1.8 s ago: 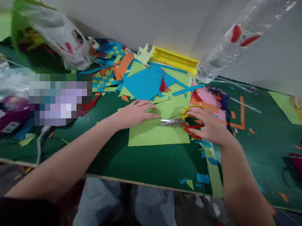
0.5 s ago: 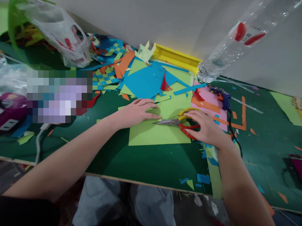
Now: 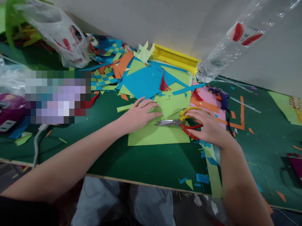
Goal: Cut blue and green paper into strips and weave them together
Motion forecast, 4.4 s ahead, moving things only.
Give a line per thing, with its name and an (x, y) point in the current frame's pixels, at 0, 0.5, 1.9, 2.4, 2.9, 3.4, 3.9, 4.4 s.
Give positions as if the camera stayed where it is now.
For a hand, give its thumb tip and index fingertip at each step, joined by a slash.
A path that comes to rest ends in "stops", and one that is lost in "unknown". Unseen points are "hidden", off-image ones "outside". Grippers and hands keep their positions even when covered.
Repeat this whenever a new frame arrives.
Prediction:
left hand: (149, 116)/(160, 114) (148, 120)/(159, 115) (148, 118)/(161, 119) (147, 119)/(161, 119) (149, 116)/(162, 116) (148, 122)/(157, 109) (154, 121)/(162, 110) (148, 119)/(161, 119)

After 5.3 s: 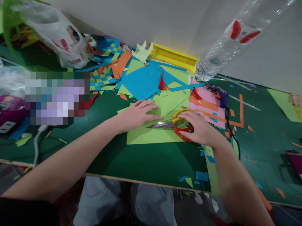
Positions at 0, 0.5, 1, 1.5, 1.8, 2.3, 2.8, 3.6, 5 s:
scissors with red and yellow handles: (172, 125) (174, 125) (179, 123) stops
left hand: (144, 115)/(160, 118) (152, 117)/(161, 114) (144, 117)/(159, 119) (144, 115)/(160, 117) (143, 115)/(160, 118) (145, 113)/(160, 112) (147, 113)/(159, 111) (147, 113)/(159, 112) (147, 116)/(163, 117)
right hand: (179, 131)/(176, 119) (182, 130)/(179, 119) (185, 130)/(182, 119) (182, 128)/(180, 117) (183, 127)/(180, 116) (185, 130)/(183, 118) stops

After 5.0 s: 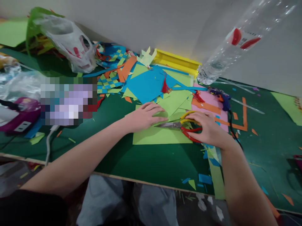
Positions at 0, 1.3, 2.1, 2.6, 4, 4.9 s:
scissors with red and yellow handles: (180, 125) (179, 125) (175, 126) (173, 127) (165, 135) (170, 130)
left hand: (150, 119)/(165, 119) (151, 120)/(163, 121) (151, 120)/(163, 121) (151, 120)/(163, 121) (150, 119)/(163, 120) (154, 115)/(160, 111)
right hand: (186, 131)/(184, 121) (186, 131)/(183, 120) (181, 132)/(178, 121) (179, 133)/(176, 122) (172, 140)/(169, 128) (175, 136)/(175, 124)

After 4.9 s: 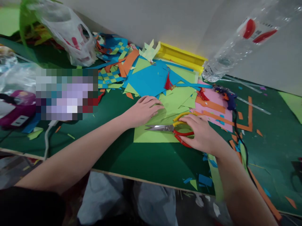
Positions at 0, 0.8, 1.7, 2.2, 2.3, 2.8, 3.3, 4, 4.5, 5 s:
scissors with red and yellow handles: (172, 128) (173, 128) (168, 128) (167, 127) (166, 127) (167, 128) (165, 133) (199, 104) stops
green paper strip: (165, 119) (165, 119) (162, 118) (162, 118) (162, 117) (162, 117) (163, 116) (167, 114) (166, 113) (144, 86)
left hand: (157, 112)/(163, 108) (156, 112)/(163, 109) (158, 114)/(163, 109) (159, 120)/(164, 109) (159, 120)/(164, 109) (159, 120)/(164, 109) (159, 119)/(164, 109) (155, 119)/(155, 116) (151, 110)/(155, 111) (137, 91)/(142, 84)
right hand: (178, 135)/(178, 122) (179, 134)/(178, 123) (173, 134)/(173, 123) (173, 134)/(171, 122) (173, 134)/(171, 122) (173, 134)/(171, 122) (172, 138)/(168, 128) (202, 111)/(211, 102) (196, 115)/(195, 108) (196, 114)/(194, 109)

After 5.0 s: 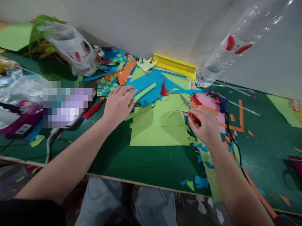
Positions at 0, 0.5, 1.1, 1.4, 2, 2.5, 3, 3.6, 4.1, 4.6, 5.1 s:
green paper strip: (140, 95) (140, 96) (140, 96) (140, 96) (140, 96) (143, 99) (147, 104) hidden hidden hidden hidden
green paper strip: (160, 124) (160, 124) (164, 125) (162, 113) (145, 104) (149, 105) (149, 110) hidden hidden hidden hidden
left hand: (134, 98)/(139, 92) (152, 126)/(152, 117) (153, 125)/(151, 124) (145, 113)/(144, 114) (138, 105)/(135, 105) (143, 111)/(145, 108) (146, 114)/(148, 111) (145, 112)/(147, 100) (140, 105)/(142, 101) (137, 97)/(138, 98) (127, 88)/(125, 87)
right hand: (190, 118)/(188, 113) (181, 125)/(181, 125) (177, 130)/(174, 126) (184, 122)/(183, 125) stops

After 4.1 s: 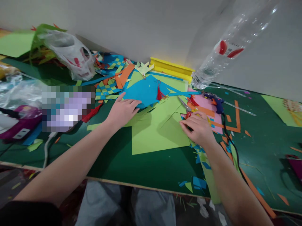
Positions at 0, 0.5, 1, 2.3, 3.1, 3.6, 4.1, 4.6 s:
blue paper sheet: (141, 91) (142, 90) (139, 86) (133, 80) (187, 97) (188, 104) (189, 102) (191, 102)
left hand: (138, 107)/(140, 103) (135, 100)/(136, 101) (124, 92)/(123, 90) (118, 89)/(112, 92) (153, 118)/(151, 114) (149, 108)/(146, 116) (157, 127)/(147, 130) (156, 126)/(147, 133)
right hand: (182, 123)/(181, 126) (181, 123)/(181, 127) (183, 122)/(181, 126) (157, 129)/(152, 120) (168, 113)/(160, 109) (162, 115)/(165, 105) (160, 118)/(162, 114) (158, 120)/(162, 114)

